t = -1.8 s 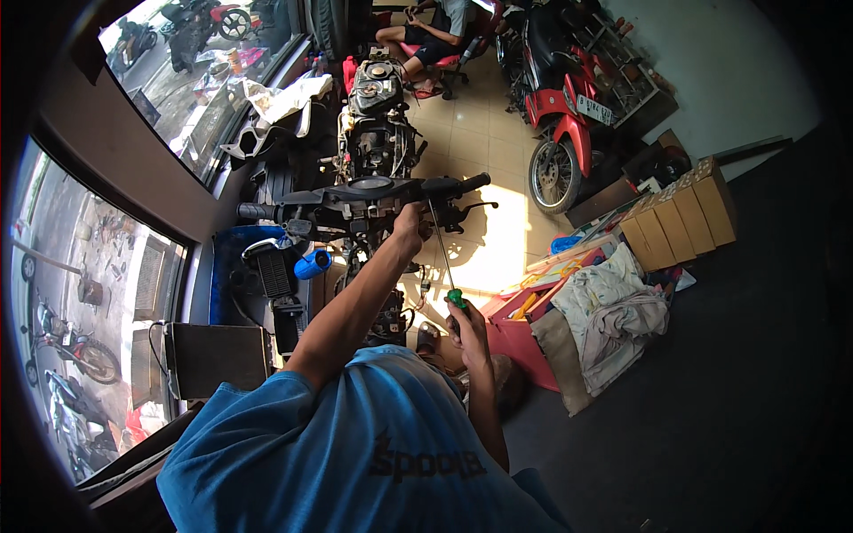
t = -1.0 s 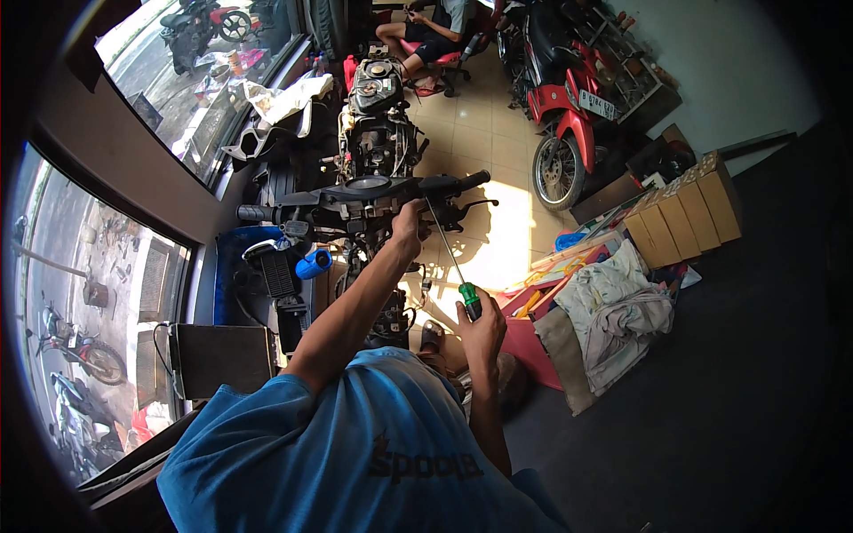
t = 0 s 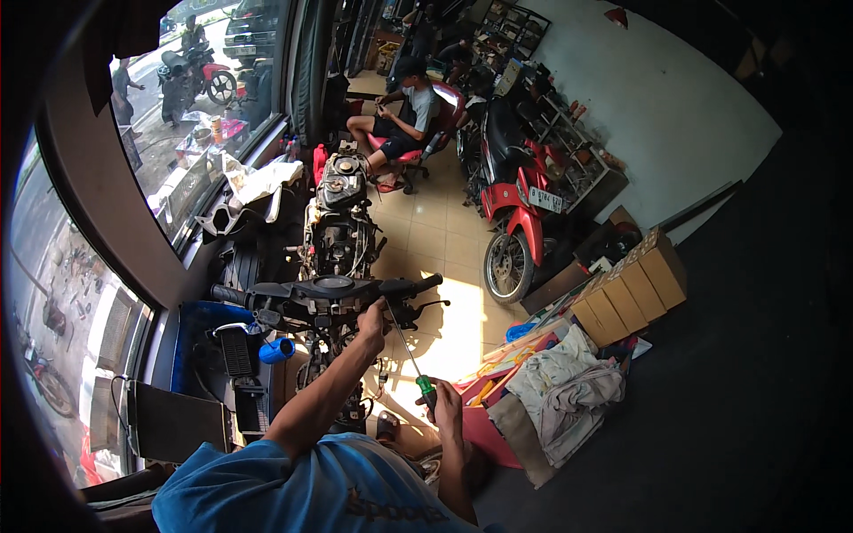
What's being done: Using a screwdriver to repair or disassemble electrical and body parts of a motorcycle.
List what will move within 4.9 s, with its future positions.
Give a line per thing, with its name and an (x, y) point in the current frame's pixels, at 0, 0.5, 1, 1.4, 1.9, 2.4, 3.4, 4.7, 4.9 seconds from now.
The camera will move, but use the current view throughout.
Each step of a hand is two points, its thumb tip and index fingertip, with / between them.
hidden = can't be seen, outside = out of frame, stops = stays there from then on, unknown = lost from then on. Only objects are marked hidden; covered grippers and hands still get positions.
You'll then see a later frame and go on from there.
green-handled screwdriver: (414, 364) (421, 361) (418, 370) (427, 381) (428, 383) (412, 370) (424, 259) (399, 274) (395, 254)
left hand: (383, 296)/(388, 306) (385, 295)/(389, 305) (385, 296)/(391, 305) (382, 302)/(389, 307) (346, 349)/(352, 362) (319, 345)/(324, 352) (271, 296)/(270, 279) (270, 281)/(277, 272) (269, 277)/(276, 268)
right hand: (440, 383)/(430, 380) (434, 388)/(444, 378) (438, 396)/(441, 390) (450, 410)/(447, 406) (453, 410)/(445, 408) (438, 395)/(425, 394) (419, 289)/(427, 279) (406, 276)/(404, 266) (401, 259)/(399, 251)

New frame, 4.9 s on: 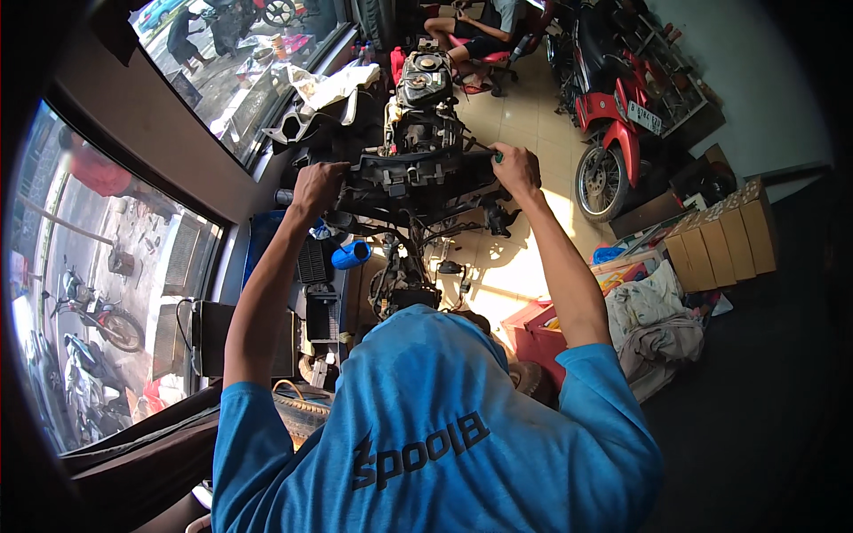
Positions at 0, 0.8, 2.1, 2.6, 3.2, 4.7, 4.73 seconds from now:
green-handled screwdriver: (488, 151) (463, 167) (459, 179) (460, 181) (549, 297) (499, 369) (499, 369)
black handlebar cover with speedometer: (411, 168) (415, 183) (409, 190) (411, 191) (409, 200) (417, 199) (417, 199)
left hand: (340, 176)/(349, 166) (353, 184)/(353, 184) (362, 198)/(361, 194) (361, 197)/(359, 197) (361, 201)/(360, 199) (334, 258)/(361, 240) (344, 253)/(379, 235)
right hand: (495, 157)/(493, 148) (485, 177)/(485, 169) (482, 196)/(472, 183) (479, 195)/(475, 187) (547, 285)/(547, 288) (487, 370)/(487, 368) (485, 372)/(486, 369)

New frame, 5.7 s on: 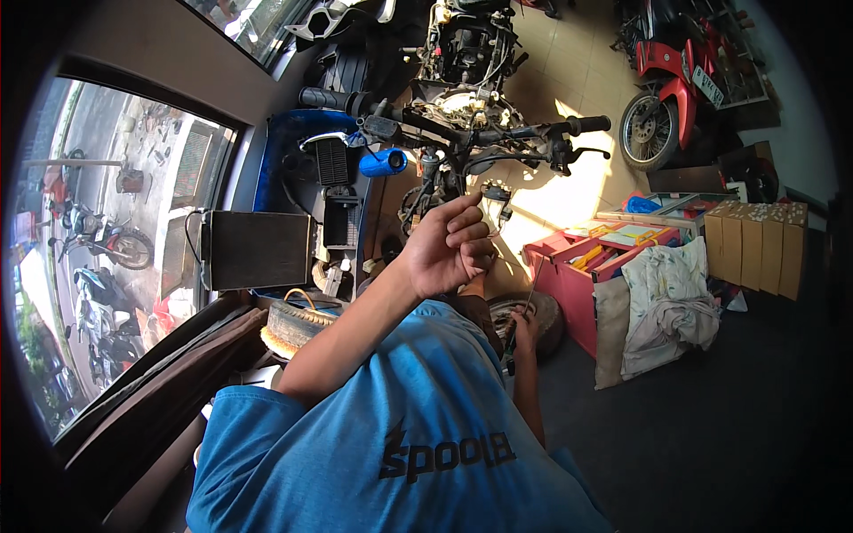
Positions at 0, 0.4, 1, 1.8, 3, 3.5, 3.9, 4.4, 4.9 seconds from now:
green-handled screwdriver: (524, 316) (516, 300) (517, 295) (521, 246) (504, 242) (451, 271) (477, 284) (497, 246) (406, 85)
left hand: (473, 193)/(451, 225) (425, 229)/(424, 241) (408, 220)/(419, 215) (430, 201)/(454, 211) (341, 245)/(349, 236) (345, 334)/(350, 332) (334, 351)/(341, 352) (311, 276)/(319, 271) (349, 139)/(365, 149)
right hand: (515, 313)/(517, 307) (513, 307)/(526, 288) (527, 312)/(532, 282) (551, 264)/(552, 253) (523, 259)/(531, 246) (475, 277)/(478, 257) (503, 294)/(503, 272) (533, 256)/(532, 236) (428, 84)/(445, 60)

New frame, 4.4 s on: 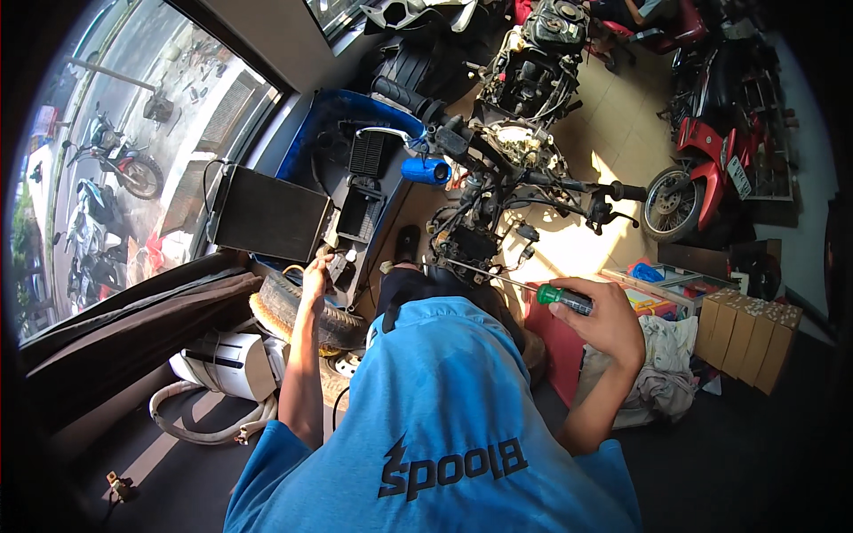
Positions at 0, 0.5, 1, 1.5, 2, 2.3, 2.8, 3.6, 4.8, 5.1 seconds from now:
green-handled screwdriver: (528, 288) (513, 124) (469, 105) (473, 99) (479, 96) (474, 86) (457, 62) (392, 61) (409, 39) (401, 42)
left hand: (325, 259)/(334, 255) (409, 140)/(422, 154) (424, 139)/(434, 148) (435, 133)/(444, 143) (439, 138)/(441, 150) (439, 137)/(441, 149) (439, 134)/(441, 146) (431, 128)/(428, 139) (440, 125)/(442, 117) (442, 132)/(445, 120)
right hand: (559, 307)/(561, 287) (544, 138)/(561, 117) (501, 97)/(521, 91) (504, 89)/(520, 84) (510, 84)/(524, 81) (504, 71)/(518, 69) (484, 23)/(500, 25) (391, 24)/(405, 11) outside outside

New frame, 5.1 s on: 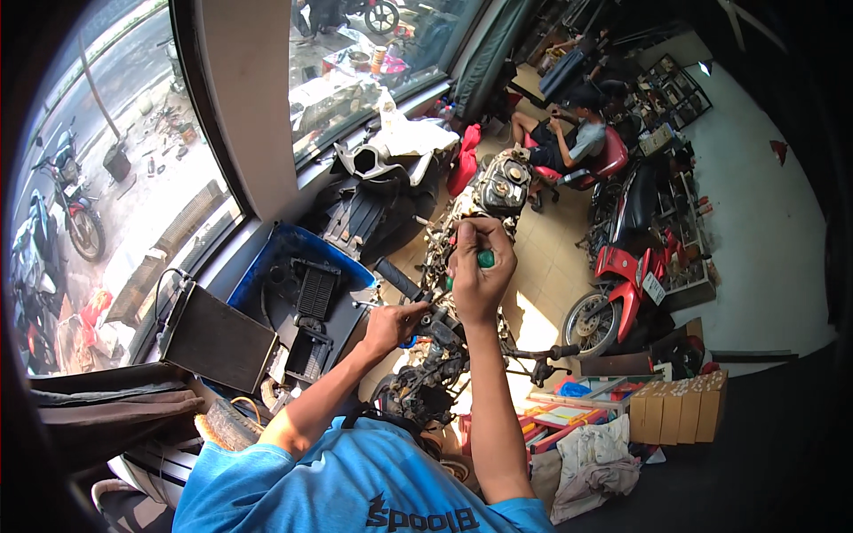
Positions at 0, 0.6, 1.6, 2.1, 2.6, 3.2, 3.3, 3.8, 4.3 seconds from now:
green-handled screwdriver: (452, 282) (460, 282) (476, 249) (460, 250) hidden hidden hidden hidden hidden
left hand: (423, 316)/(427, 305) (422, 316)/(428, 302) (417, 310)/(424, 304) (440, 151)/(444, 180) (560, 208)/(538, 211) (536, 223)/(516, 227) (539, 227)/(517, 231) (527, 220)/(505, 226) (531, 203)/(511, 213)
right hand: (468, 224)/(462, 231) (473, 225)/(465, 235) (470, 216)/(468, 219) (456, 227)/(452, 247) (429, 235)/(447, 222) (414, 247)/(439, 227) (418, 249)/(439, 231) (417, 245)/(432, 227) (431, 242)/(454, 216)

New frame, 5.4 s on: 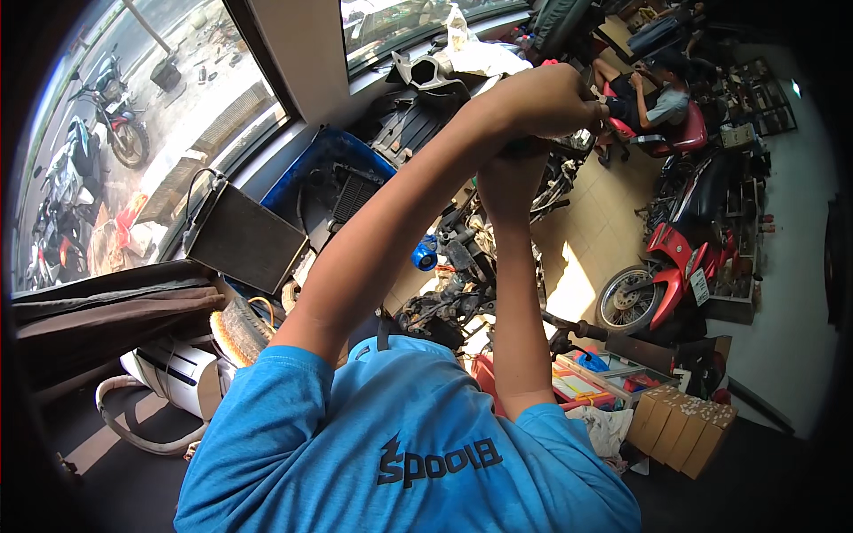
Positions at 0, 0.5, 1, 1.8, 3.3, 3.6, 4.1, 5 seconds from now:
green-handled screwdriver: (476, 181) (481, 190) (466, 196) hidden (464, 202) (459, 202) hidden hidden
left hand: (604, 116)/(581, 118) (615, 105)/(588, 108) (579, 106)/(550, 101) (580, 127)/(547, 126) (593, 155)/(553, 133) (590, 149)/(559, 131) (596, 138)/(567, 125) (586, 126)/(562, 113)
right hand: (463, 132)/(481, 112) (469, 143)/(475, 147) (461, 146)/(477, 118) (476, 145)/(521, 114) (448, 148)/(450, 150) (448, 143)/(451, 144) (494, 143)/(488, 156) (466, 138)/(505, 106)

